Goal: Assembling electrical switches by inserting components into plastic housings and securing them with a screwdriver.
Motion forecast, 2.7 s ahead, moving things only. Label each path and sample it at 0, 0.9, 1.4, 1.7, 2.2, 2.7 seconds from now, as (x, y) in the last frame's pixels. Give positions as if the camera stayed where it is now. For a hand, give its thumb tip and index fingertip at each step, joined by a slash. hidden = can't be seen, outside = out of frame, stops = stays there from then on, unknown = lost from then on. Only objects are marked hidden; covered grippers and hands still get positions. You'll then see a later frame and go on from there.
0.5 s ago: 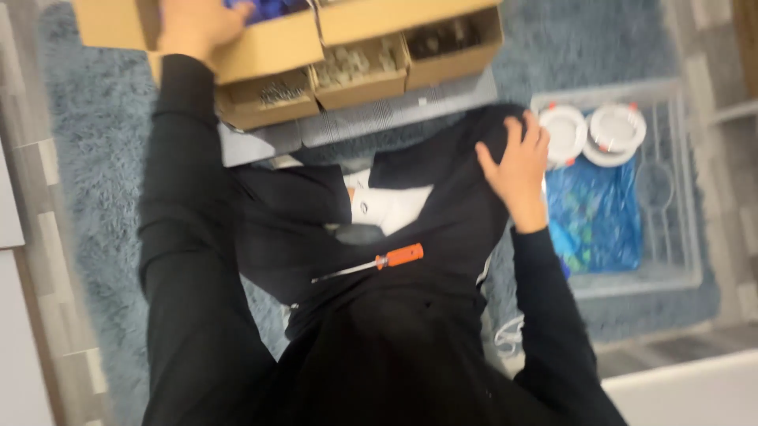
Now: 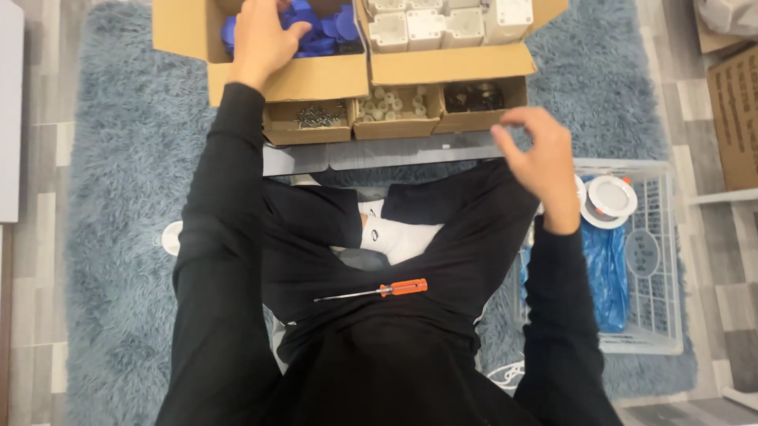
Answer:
left hand: (304, 25)/(286, 4) (357, 182)/(351, 178) (366, 178)/(364, 180) (374, 176)/(369, 176) stops
right hand: (499, 132)/(505, 122) (445, 101)/(473, 113) (449, 101)/(467, 99) (471, 117)/(481, 108) (475, 116)/(481, 109) (474, 103)/(479, 97)

